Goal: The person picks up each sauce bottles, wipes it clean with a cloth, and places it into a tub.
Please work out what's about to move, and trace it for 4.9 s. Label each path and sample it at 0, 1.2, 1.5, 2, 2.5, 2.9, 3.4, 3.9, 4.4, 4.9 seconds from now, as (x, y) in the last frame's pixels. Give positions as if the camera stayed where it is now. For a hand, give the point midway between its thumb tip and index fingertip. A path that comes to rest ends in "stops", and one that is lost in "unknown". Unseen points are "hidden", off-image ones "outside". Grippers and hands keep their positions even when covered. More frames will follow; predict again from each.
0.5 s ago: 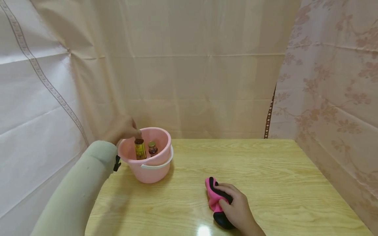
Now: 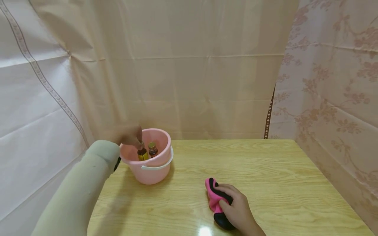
pink and black cloth: (218, 202) (218, 201) (218, 202) (218, 202) (218, 202) (218, 201) (217, 201) (218, 201) (218, 201) (224, 195)
left hand: (141, 148) (139, 150) (139, 150) (140, 150) (139, 143) (137, 142) (137, 141) (141, 141) (145, 141) (143, 151)
right hand: (218, 194) (218, 194) (218, 194) (218, 194) (218, 194) (219, 194) (218, 194) (218, 194) (218, 194) (226, 187)

